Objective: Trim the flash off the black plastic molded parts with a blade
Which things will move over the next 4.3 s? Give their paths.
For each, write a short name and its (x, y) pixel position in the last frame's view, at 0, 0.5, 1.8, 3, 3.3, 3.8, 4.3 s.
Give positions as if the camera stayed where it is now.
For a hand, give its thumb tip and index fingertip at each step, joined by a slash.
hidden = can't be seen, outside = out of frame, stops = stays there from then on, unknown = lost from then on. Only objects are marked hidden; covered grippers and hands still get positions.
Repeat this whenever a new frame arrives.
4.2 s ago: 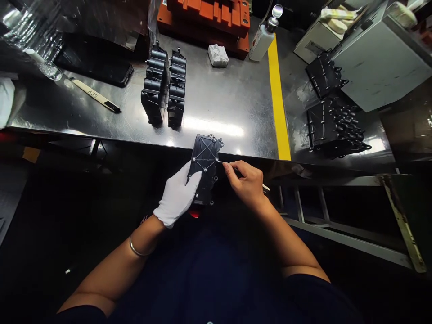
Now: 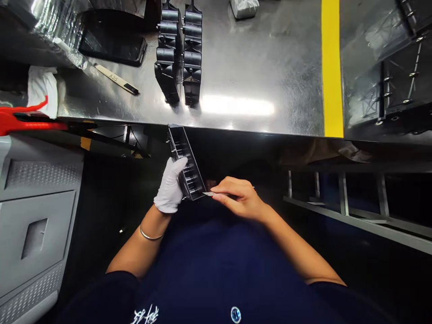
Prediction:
black plastic molded part: (187, 164) (203, 185) (207, 193) (214, 182) (213, 182) (212, 183) (214, 187)
slim trimming blade: (213, 193) (235, 150) (235, 165) (262, 180) (261, 180) (264, 180) (259, 192)
left hand: (189, 157)/(188, 159) (208, 187)/(211, 175) (215, 194)/(219, 183) (214, 200)/(204, 168) (215, 196)/(203, 170) (207, 194)/(206, 177) (205, 195)/(208, 176)
right hand: (216, 196)/(210, 193) (227, 152)/(224, 151) (232, 164)/(226, 168) (230, 195)/(250, 190) (234, 193)/(249, 191) (240, 177)/(243, 185) (243, 198)/(260, 202)

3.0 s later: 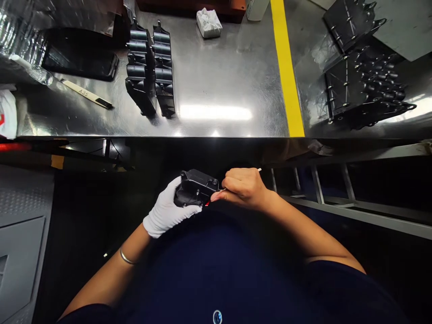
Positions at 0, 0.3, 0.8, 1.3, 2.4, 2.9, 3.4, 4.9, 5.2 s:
black plastic molded part: (196, 189) (195, 189) (194, 190) (195, 194) (193, 201) (199, 187) (184, 179) (181, 182) (182, 184)
slim trimming blade: (238, 182) (237, 182) (240, 182) (236, 193) (222, 190) (222, 185) (219, 179) (219, 203) (220, 195)
left hand: (198, 206)/(186, 176) (198, 203)/(186, 179) (189, 201)/(187, 185) (188, 203)/(189, 184) (193, 196)/(197, 183) (192, 189)/(190, 172) (184, 176)/(191, 170) (187, 196)/(191, 179) (186, 190)/(191, 183)
right hand: (210, 200)/(229, 193) (213, 197)/(228, 193) (218, 181)/(224, 189) (221, 201)/(238, 203) (209, 206)/(225, 196) (207, 190)/(209, 185) (215, 173)/(207, 171) (212, 226)/(217, 210) (207, 216)/(218, 203)

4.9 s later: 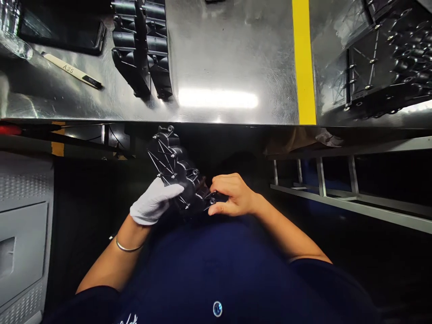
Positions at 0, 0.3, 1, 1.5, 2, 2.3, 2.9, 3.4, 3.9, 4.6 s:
black plastic molded part: (179, 171) (180, 173) (174, 169) (170, 167) (183, 173) (175, 171) (180, 173) (184, 177) (187, 180) (194, 184)
slim trimming blade: (219, 193) (220, 185) (244, 161) (223, 178) (227, 170) (216, 167) (218, 176) (234, 167) (236, 162) (225, 193)
right hand: (210, 217)/(217, 200) (205, 207)/(217, 194) (221, 176)/(224, 148) (207, 186)/(208, 168) (208, 165)/(211, 172) (216, 168)/(210, 172) (202, 190)/(217, 184) (214, 170)/(217, 175) (210, 171)/(219, 173) (222, 193)/(228, 202)

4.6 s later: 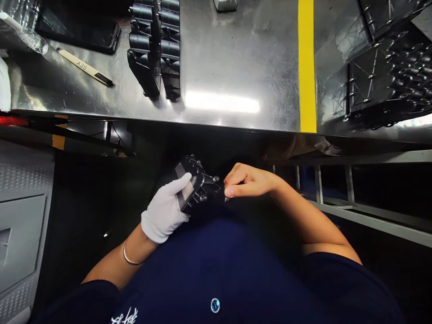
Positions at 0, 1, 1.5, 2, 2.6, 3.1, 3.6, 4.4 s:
black plastic molded part: (196, 184) (188, 171) (187, 172) (186, 171) (182, 170) (184, 171) (176, 169) (157, 166)
slim trimming blade: (227, 193) (221, 176) (220, 173) (222, 173) (218, 159) (217, 171) (226, 154) (213, 177)
left hand: (184, 177)/(192, 168) (178, 170)/(184, 157) (181, 172)/(190, 158) (184, 172)/(191, 157) (181, 177)/(187, 159) (181, 174)/(186, 158) unknown
right hand: (224, 194)/(229, 203) (218, 167)/(209, 171) (216, 176)/(211, 178) (218, 176)/(212, 179) (220, 158)/(214, 164) (214, 175)/(207, 178) (223, 155)/(215, 162) (209, 178)/(209, 192)

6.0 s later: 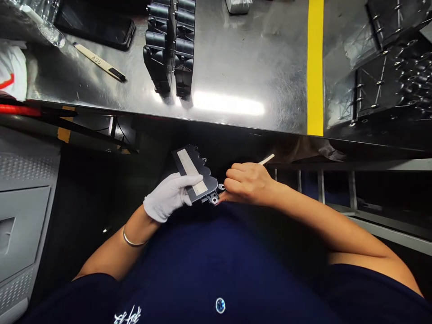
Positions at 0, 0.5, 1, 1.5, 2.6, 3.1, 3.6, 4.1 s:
black plastic molded part: (197, 175) (198, 173) (215, 178) (205, 195) stops
slim trimming blade: (248, 172) (247, 171) (250, 182) (234, 173) (224, 179) (221, 191) (221, 190) (225, 194)
left hand: (204, 177)/(208, 176) (203, 175)/(207, 174) (199, 167)/(204, 171) (204, 174)/(190, 187) stops
right hand: (215, 203)/(233, 189) (215, 199)/(237, 190) (215, 197)/(215, 171) (225, 174)/(218, 166) (226, 179)/(222, 188) (221, 190)/(227, 204) (223, 187)/(225, 199) (217, 214)/(226, 203)

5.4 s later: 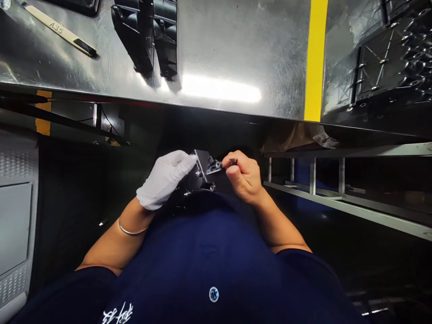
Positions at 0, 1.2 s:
slim trimming blade: (228, 164) (216, 164)

